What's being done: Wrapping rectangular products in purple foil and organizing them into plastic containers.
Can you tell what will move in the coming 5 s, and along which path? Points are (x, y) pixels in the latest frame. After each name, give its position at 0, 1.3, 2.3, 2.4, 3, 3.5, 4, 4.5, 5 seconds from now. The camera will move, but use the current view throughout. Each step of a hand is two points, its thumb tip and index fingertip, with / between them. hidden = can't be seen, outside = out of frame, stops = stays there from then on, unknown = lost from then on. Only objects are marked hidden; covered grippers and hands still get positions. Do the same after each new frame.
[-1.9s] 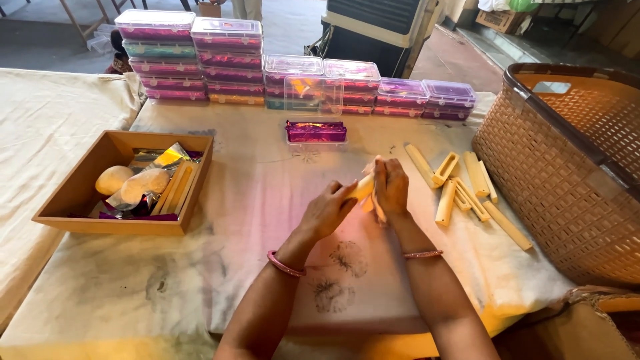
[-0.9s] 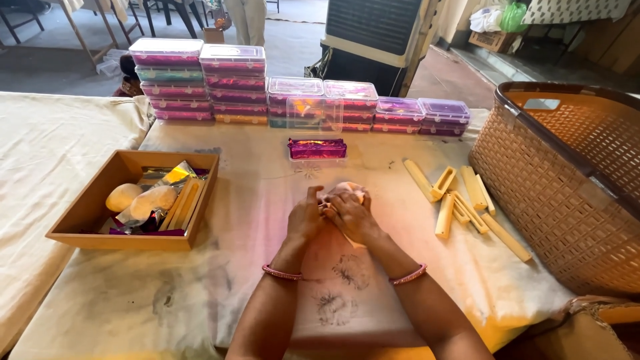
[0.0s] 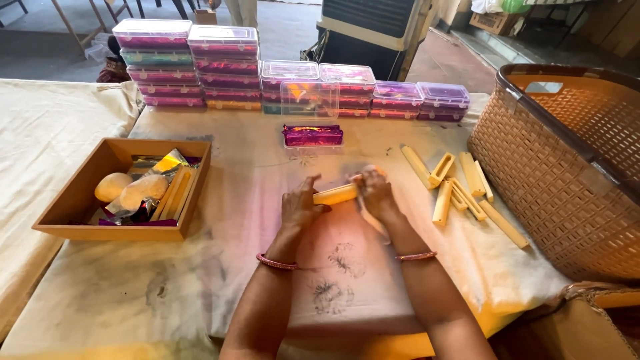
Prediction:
pale pink cloth: (370, 192) (352, 199) (331, 184) (356, 171) (397, 181) stops
pair of slotted wooden blocks: (336, 195) (339, 194) (343, 181) (344, 204) (348, 189) (318, 197) (326, 186) stops
egg-shaped wooden rattle: (144, 190) (144, 190) (144, 190) (144, 190) (144, 190) (144, 190) (148, 178) (151, 177) (146, 175)
left hand: (330, 209)/(318, 175) (329, 206)/(320, 187) (332, 190)/(340, 184) (339, 196)/(348, 193) (341, 205)/(336, 180) (204, 161)/(195, 152) (176, 186)/(152, 165) (173, 185)/(152, 169) (169, 180)/(147, 174)
right hand: (362, 178)/(363, 172) (330, 202)/(330, 187) (322, 206)/(319, 183) (343, 190)/(341, 176) (372, 164)/(383, 150) (336, 185)/(336, 179) (312, 209)/(313, 201) (221, 345)/(203, 333) (171, 183)/(171, 178)

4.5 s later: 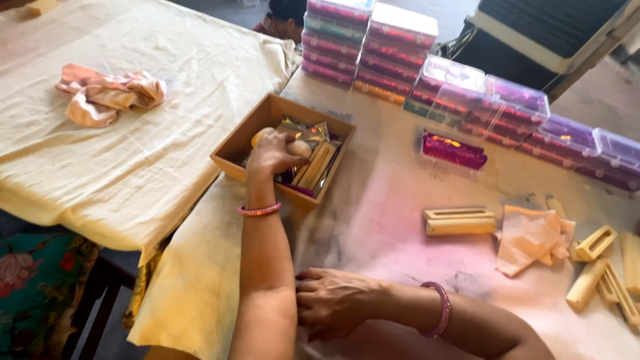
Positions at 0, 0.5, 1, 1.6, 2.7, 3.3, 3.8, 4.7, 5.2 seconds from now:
purple and silver foil sheet: hidden hidden (295, 174) (295, 174) hidden (298, 182) (298, 174) (298, 173) (308, 170)
egg-shaped wooden rattle: (293, 149) (291, 146) (274, 131) (272, 127) hidden hidden hidden hidden hidden
bunch of shiny foil wrappers: (308, 133) (308, 133) (304, 144) (302, 137) (291, 132) (277, 132) (279, 127) (293, 132) (304, 138)
left hand: (308, 163)/(293, 140) (307, 158)/(289, 144) (290, 132)/(262, 120) (287, 127)/(256, 112) (305, 139)/(288, 121) (273, 133)/(274, 130) (288, 143)/(278, 119) (270, 153)/(266, 136) (297, 142)/(281, 132)
right hand: (314, 339)/(301, 319) (313, 164)/(314, 158) (307, 166)/(310, 164) (311, 154)/(314, 149) (316, 131)/(312, 128) (297, 177)/(298, 167) (300, 173)/(296, 167) (297, 166)/(289, 162) (311, 151)/(308, 152)

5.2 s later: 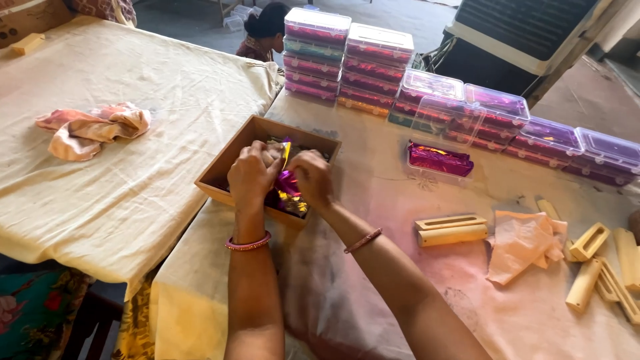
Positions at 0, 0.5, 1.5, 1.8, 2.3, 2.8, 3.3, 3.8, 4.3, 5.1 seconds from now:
pair of slotted wooden blocks: (451, 230) (451, 230) (462, 233) (547, 261) (567, 279) (567, 279) (567, 279) (567, 279) (567, 279) (531, 236)
purple and silver foil sheet: (289, 188) (409, 221) (414, 201) (431, 200) (463, 205) (437, 217) (427, 228) (435, 223) (426, 209) (433, 211)
bunch of shiny foil wrappers: (283, 155) (322, 185) stops
left hand: (281, 157)/(264, 149) (331, 158)/(314, 134) (410, 205)/(392, 176) (408, 205)/(410, 195) (429, 209)/(420, 191) (412, 214)/(409, 204) (409, 219)/(401, 221) (425, 247)/(411, 233) (432, 253)/(410, 201) (437, 249)/(415, 202)
right hand: (296, 165)/(292, 167) (438, 214)/(431, 211) (434, 226)/(455, 220) (478, 214)/(498, 201) (469, 218)/(481, 215) (452, 232)/(456, 224) (436, 240)/(445, 217) (440, 238)/(444, 227) (433, 242)/(432, 238) (510, 224)/(524, 206)

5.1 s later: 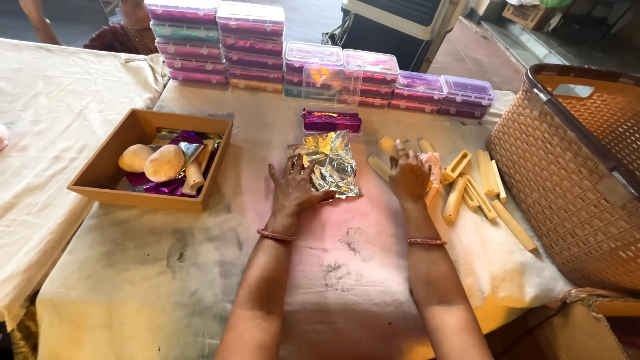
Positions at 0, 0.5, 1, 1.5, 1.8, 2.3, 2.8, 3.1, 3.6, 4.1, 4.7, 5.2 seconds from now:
pair of slotted wooden blocks: (388, 160) (393, 154) (349, 167) (341, 176) (336, 180) (326, 165) (336, 162) (340, 165) (334, 180) (332, 178) (328, 181) (336, 168)
purple and silver foil sheet: (328, 164) (329, 168) (326, 176) (325, 176) (324, 174) (322, 179) (328, 176) (329, 175) (325, 174) (322, 172) (322, 172) (326, 183)
left hand: (337, 195)/(313, 161) (335, 203)/(317, 166) (330, 199)/(318, 165) (331, 201)/(316, 159) (331, 201)/(314, 151) (331, 201)/(310, 149) (331, 201)/(312, 149) (325, 186)/(317, 171) (315, 176)/(315, 157) (316, 186)/(320, 180) (319, 190)/(316, 169) (320, 201)/(307, 156)
right hand: (391, 160)/(398, 143) (388, 165)/(398, 155) (358, 171)/(365, 148) (345, 179)/(350, 171) (342, 196)/(344, 176) (334, 179)/(330, 155) (346, 176)/(350, 162) (351, 175)/(356, 162) (346, 184)/(346, 177) (346, 175)/(345, 172) (341, 177)/(340, 169) (349, 186)/(342, 169)

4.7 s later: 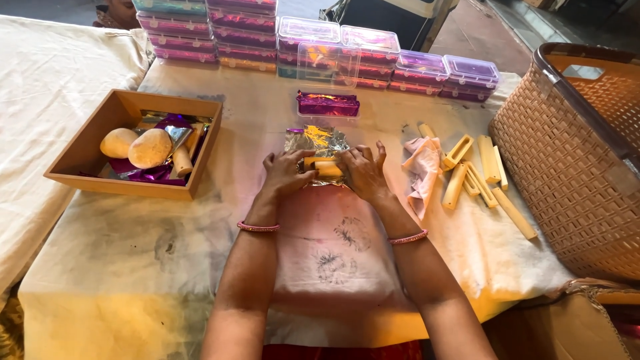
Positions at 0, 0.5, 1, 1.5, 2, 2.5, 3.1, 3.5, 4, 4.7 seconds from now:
pair of slotted wooden blocks: (325, 167) (333, 153) (332, 146) (319, 173) (328, 174) (325, 176) (329, 171) (331, 169) (330, 169) (318, 179)
purple and silver foil sheet: (319, 154) (323, 168) (318, 164) (325, 160) (325, 160) (323, 159) (326, 154) (326, 155) (329, 157) (321, 165)
left hand: (316, 175)/(313, 153) (316, 187)/(305, 140) (318, 187)/(310, 141) (299, 192)/(287, 135) (307, 193)/(293, 137) (311, 183)/(314, 168) (312, 175)/(315, 165) (313, 167)/(310, 164) (313, 165)/(308, 163) (311, 171)/(307, 171)
right hand: (339, 163)/(339, 154) (347, 172)/(341, 154) (335, 161)/(336, 146) (334, 181)/(331, 158) (344, 185)/(341, 166) (340, 194)/(340, 166) (350, 172)/(353, 169) (347, 180)/(353, 163) (367, 154)/(365, 144) (339, 182)/(334, 167)

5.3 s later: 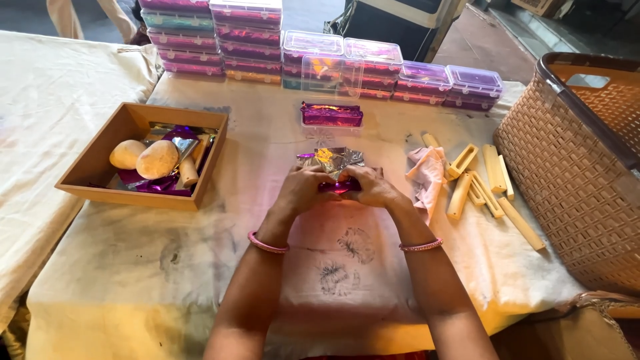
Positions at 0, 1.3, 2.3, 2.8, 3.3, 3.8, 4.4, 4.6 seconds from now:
pair of slotted wooden blocks: (336, 185) (338, 195) (334, 194) (337, 190) (333, 194) stops
purple and silver foil sheet: (332, 170) (339, 179) stops
left hand: (337, 198)/(333, 182) (334, 203)/(331, 187) (334, 202)/(329, 188) (333, 178)/(323, 168) (331, 199)/(324, 185) (332, 205)/(323, 194) (331, 207)/(334, 191) (327, 207)/(335, 189)
right hand: (343, 197)/(342, 179) (346, 207)/(343, 190) (345, 207)/(336, 189) (349, 202)/(337, 184) (349, 208)/(348, 189) (352, 214)/(348, 194) (351, 210)/(349, 190) (349, 208)/(348, 190)

